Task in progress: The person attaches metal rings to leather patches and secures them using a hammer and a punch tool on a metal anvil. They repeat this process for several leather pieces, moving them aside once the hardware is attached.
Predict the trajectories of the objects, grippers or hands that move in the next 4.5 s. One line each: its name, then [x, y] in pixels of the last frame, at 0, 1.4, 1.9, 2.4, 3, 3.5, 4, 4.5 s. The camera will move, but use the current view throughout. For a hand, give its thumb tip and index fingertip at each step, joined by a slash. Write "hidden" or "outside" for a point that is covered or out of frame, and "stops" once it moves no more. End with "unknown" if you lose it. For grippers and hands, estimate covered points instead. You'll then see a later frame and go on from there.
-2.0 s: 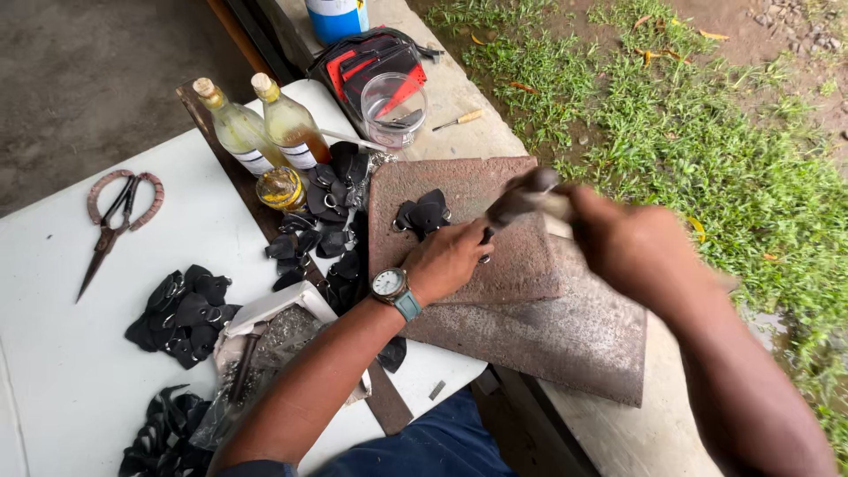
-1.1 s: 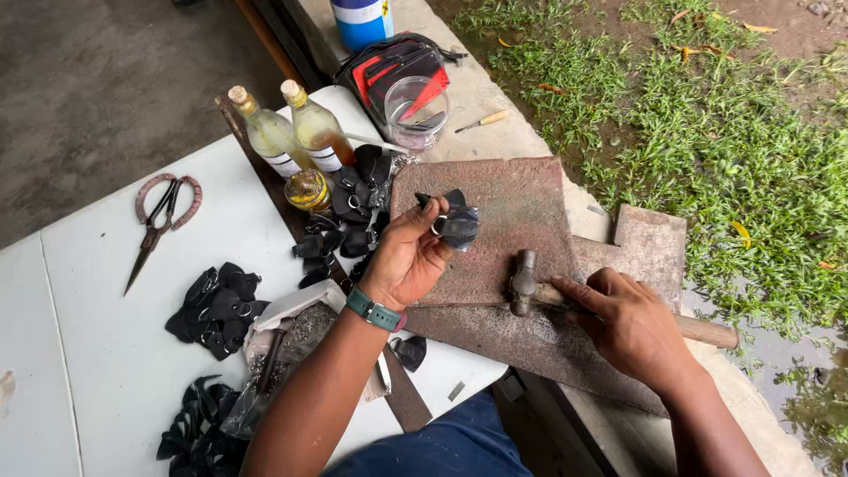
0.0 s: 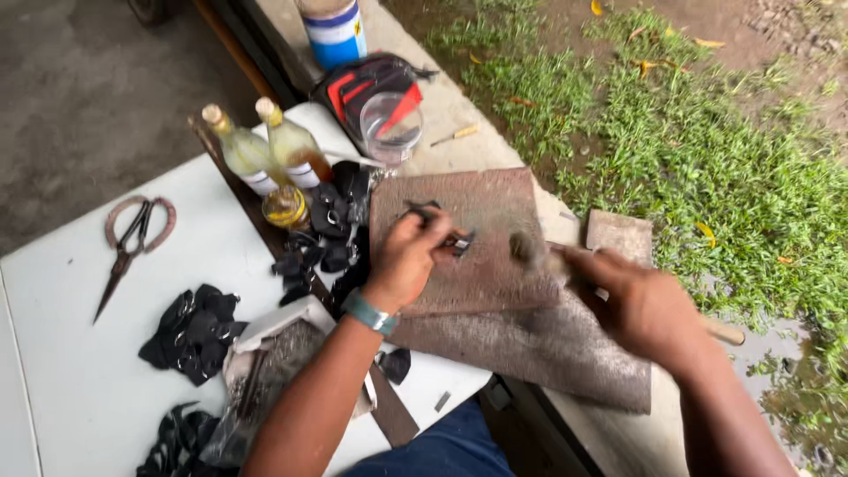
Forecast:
ball-peen hammer with wooden handle: [583, 276] [570, 319] stops
dark metal punch tool: [432, 223] [366, 167] [365, 171] [302, 250] [341, 245] [321, 254] [446, 246] [413, 249]
black leather patch with metal ring: [460, 244] [429, 219] [422, 230] stops
black leather patch with metal ring: [395, 364] [395, 364] [395, 364] [389, 363] [387, 358] [376, 345] [489, 238] [482, 250]
black leather patch with metal ring: hidden hidden hidden hidden hidden [334, 267] [461, 270] [457, 276]
left hand: [441, 218]/[447, 221] [385, 160]/[391, 169] [379, 180]/[386, 184] [332, 256]/[333, 260] [350, 295]/[333, 283] [332, 260]/[312, 276] [456, 256]/[446, 270] [421, 265]/[416, 259]
right hand: [574, 280]/[565, 243] [441, 246]/[452, 197] [426, 269]/[418, 223] [408, 379]/[385, 367] [383, 371]/[389, 359] [391, 362]/[375, 352] [494, 232]/[483, 226] [494, 264]/[503, 257]

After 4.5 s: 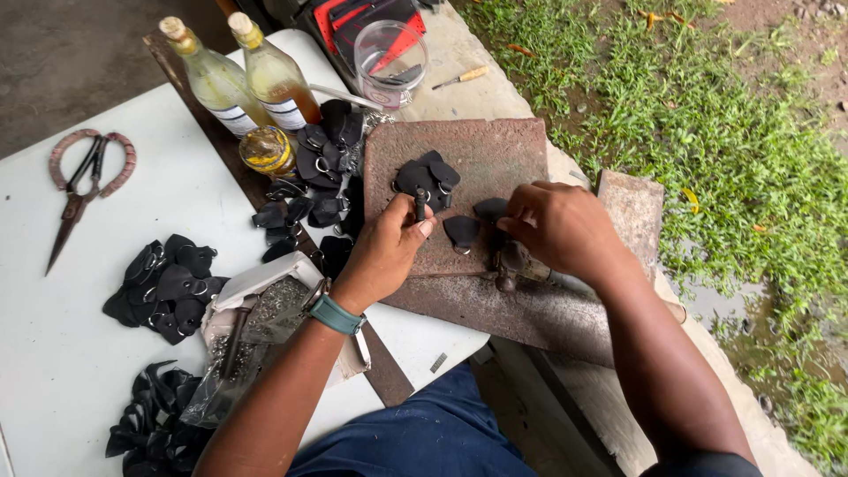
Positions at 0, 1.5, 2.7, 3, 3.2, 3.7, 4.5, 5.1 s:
ball-peen hammer with wooden handle: [563, 276] [670, 153] [614, 184] [605, 271] [607, 269] [600, 234] [597, 206] [613, 203]
dark metal punch tool: [420, 207] [492, 186] [486, 186] [438, 171] [427, 168] [477, 180] [495, 193] [492, 191]
black leather patch with metal ring: [492, 211] [489, 206] [489, 206] [467, 194] [454, 189] [522, 208] [492, 211] [492, 211]
left hand: [429, 224]/[423, 217] [498, 197]/[489, 184] [498, 208]/[489, 201] [435, 171]/[447, 168] [423, 164]/[435, 162] [495, 188]/[496, 188] [500, 201]/[493, 185] [499, 209]/[492, 193]
right hand: [506, 225]/[514, 219] [631, 155]/[650, 147] [591, 201]/[615, 194] [572, 284]/[556, 243] [573, 281]/[554, 243] [568, 237]/[571, 223] [577, 220]/[583, 191] [588, 222]/[598, 202]

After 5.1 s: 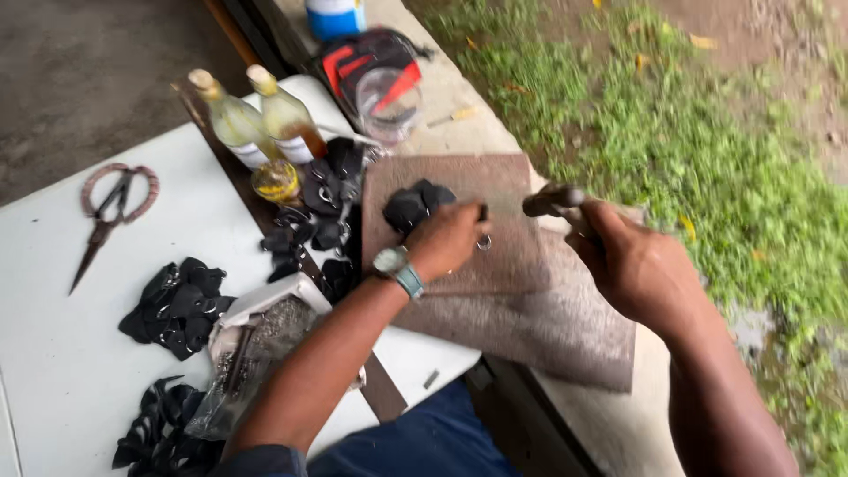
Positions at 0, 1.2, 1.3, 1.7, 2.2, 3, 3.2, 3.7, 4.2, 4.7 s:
ball-peen hammer with wooden handle: [586, 228] [581, 317] [581, 317] [581, 317] [559, 295] [576, 170] [667, 123] [587, 269] [584, 308] [579, 326]
dark metal punch tool: [482, 216] [424, 150] [416, 158] [387, 170] [458, 210] [474, 224] [477, 223] [463, 231] [402, 202] [432, 201]
black leather patch with metal ring: [482, 235] [448, 201] [441, 213] [432, 204] [432, 204] [432, 204] [432, 204] [432, 204] hidden hidden
black leather patch with metal ring: [456, 257] [456, 257] [456, 257] [460, 258] [468, 240] [468, 240] [468, 240] [471, 250] [436, 213] [444, 213]
left hand: [488, 233]/[483, 218] [445, 163]/[423, 165] [438, 166]/[422, 173] [409, 180]/[404, 181] [470, 222]/[463, 216] [476, 235]/[473, 213] [477, 234]/[473, 218] [472, 229]/[470, 226] [400, 199]/[409, 199] [443, 206]/[437, 197]
right hand: [570, 245]/[578, 226] [449, 209]/[456, 189] [443, 220]/[446, 202] [456, 270]/[450, 253] [550, 316]/[553, 275] [568, 186]/[573, 175] [611, 172]/[609, 161] [578, 269]/[579, 251] [571, 321]/[554, 284] [487, 266]/[473, 223]

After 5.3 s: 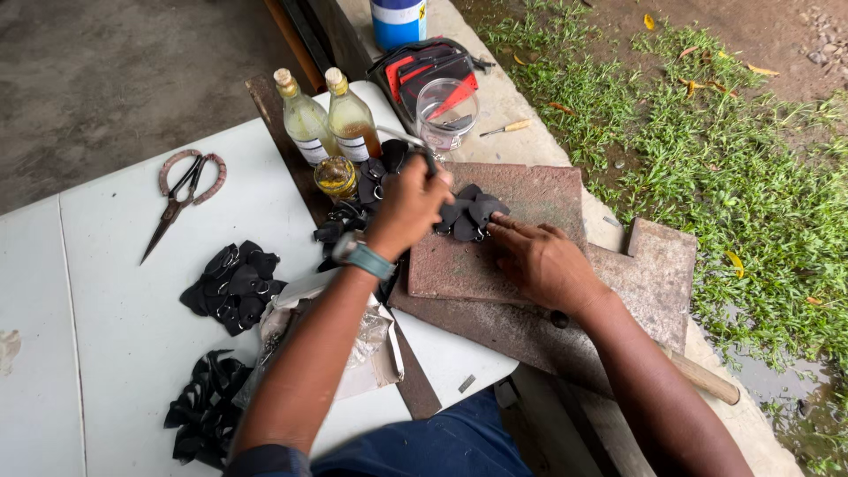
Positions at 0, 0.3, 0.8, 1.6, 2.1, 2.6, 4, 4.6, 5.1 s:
ball-peen hammer with wooden handle: [636, 342] [636, 342] [636, 342] [636, 342] [636, 342] [636, 342] [676, 237] [841, 170] [624, 296]
dark metal punch tool: [429, 164] [349, 205] [339, 236] [451, 220] [457, 227] [450, 240] [511, 230] [518, 230] [452, 197]
black leather patch with metal ring: hidden hidden [347, 242] [483, 239] [513, 239] [505, 253] [513, 247] [513, 247] [482, 219]
black leather patch with metal ring: hidden hidden [344, 232] [517, 228] [541, 232] hidden [548, 227] stops
left hand: [448, 175]/[443, 178] [362, 209]/[358, 213] [350, 243]/[333, 232] [482, 238]/[475, 251] [473, 252]/[469, 238] [464, 259]/[453, 251] [517, 243]/[507, 231] [521, 243]/[519, 217] [458, 202]/[467, 201]
right hand: [502, 264]/[492, 224] [491, 260]/[479, 226] [370, 240]/[370, 221] [531, 220]/[526, 213] [506, 257]/[518, 229] [509, 264]/[496, 263] [648, 248]/[668, 211] [709, 149]/[710, 152] [598, 302]/[592, 272]

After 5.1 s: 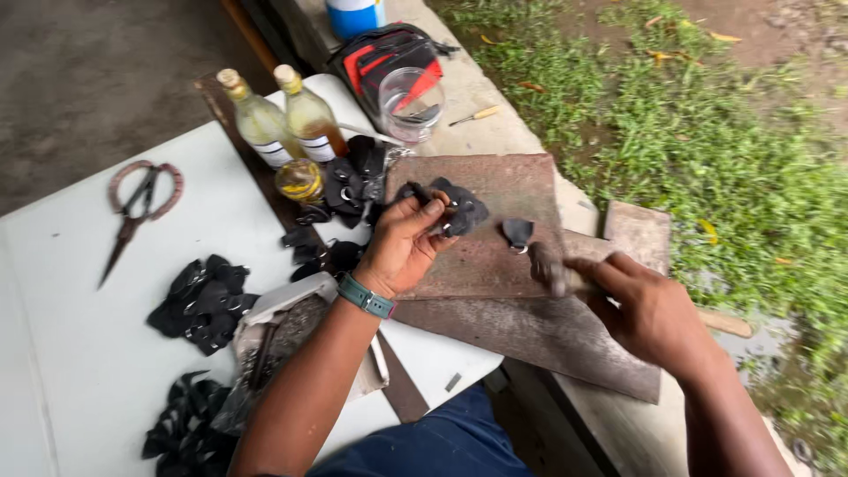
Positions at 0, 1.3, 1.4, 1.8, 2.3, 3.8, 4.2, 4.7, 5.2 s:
ball-peen hammer with wooden handle: [607, 289] [582, 222] [594, 234] [605, 327] [578, 326] [568, 327] [698, 176] [830, 159] [617, 296]
dark metal punch tool: [427, 199] [501, 241] [491, 246] [439, 196] [411, 174] [502, 217] [506, 213] [506, 214] [462, 199]
black leather patch with metal ring: [458, 220] [495, 261] [495, 261] [468, 211] [463, 202] [463, 202] [463, 202] [463, 202] hidden
black leather patch with metal ring: [517, 233] [517, 233] [517, 233] [517, 233] [517, 233] [517, 233] [517, 233] [517, 233] [491, 225]
left hand: [434, 204]/[443, 202] [504, 254]/[500, 236] [501, 251]/[498, 237] [449, 203]/[446, 187] [430, 179]/[422, 186] [510, 224]/[501, 215] [510, 222]/[505, 202] [510, 225]/[506, 203] [473, 202]/[479, 203]
right hand: [582, 296]/[574, 266] [598, 226]/[598, 225] [587, 249]/[601, 239] [577, 336]/[558, 297] [558, 283]/[551, 250] [560, 348]/[554, 313] [661, 191]/[692, 167] [728, 146]/[742, 156] [594, 308]/[584, 274]

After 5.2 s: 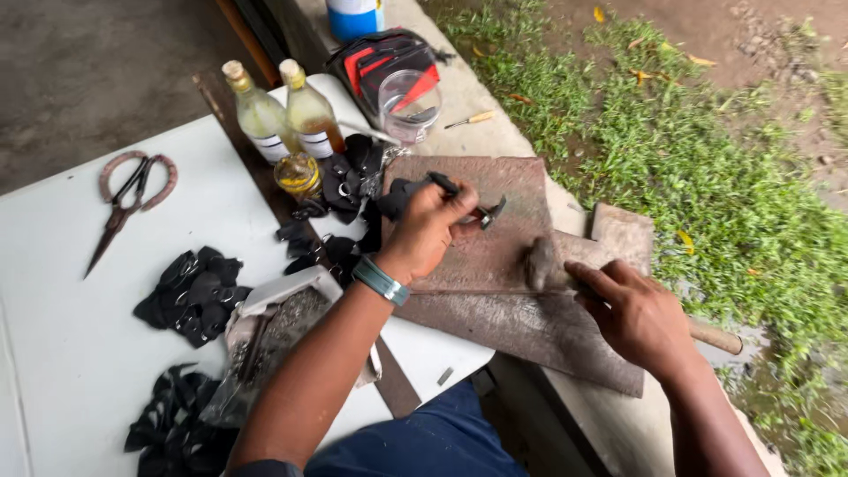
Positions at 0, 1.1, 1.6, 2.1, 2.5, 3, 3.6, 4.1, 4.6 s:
ball-peen hammer with wooden handle: [603, 289] [617, 324] [583, 311] [537, 311] [541, 325] [622, 321] [442, 369] [440, 373] [424, 375]
dark metal punch tool: [457, 195] [437, 208] [436, 260] [314, 309] [290, 342] [289, 336] [288, 330] [264, 328] [267, 322]
black leather patch with metal ring: [492, 212] [467, 212] [446, 214] stops
left hand: [467, 198]/[473, 200] [451, 224]/[429, 228] [442, 278]/[430, 263] [309, 318]/[318, 305] [281, 334]/[300, 332] [268, 327]/[299, 326] [271, 326]/[300, 313] [257, 323]/[268, 307] [268, 351]/[251, 345]
right hand: [581, 301]/[572, 269] [483, 263]/[470, 228] [561, 322]/[560, 284] [520, 319]/[514, 288] [523, 331]/[513, 301] [602, 325]/[611, 308] [424, 373]/[409, 348] [418, 375]/[405, 350] [405, 375]/[398, 356]

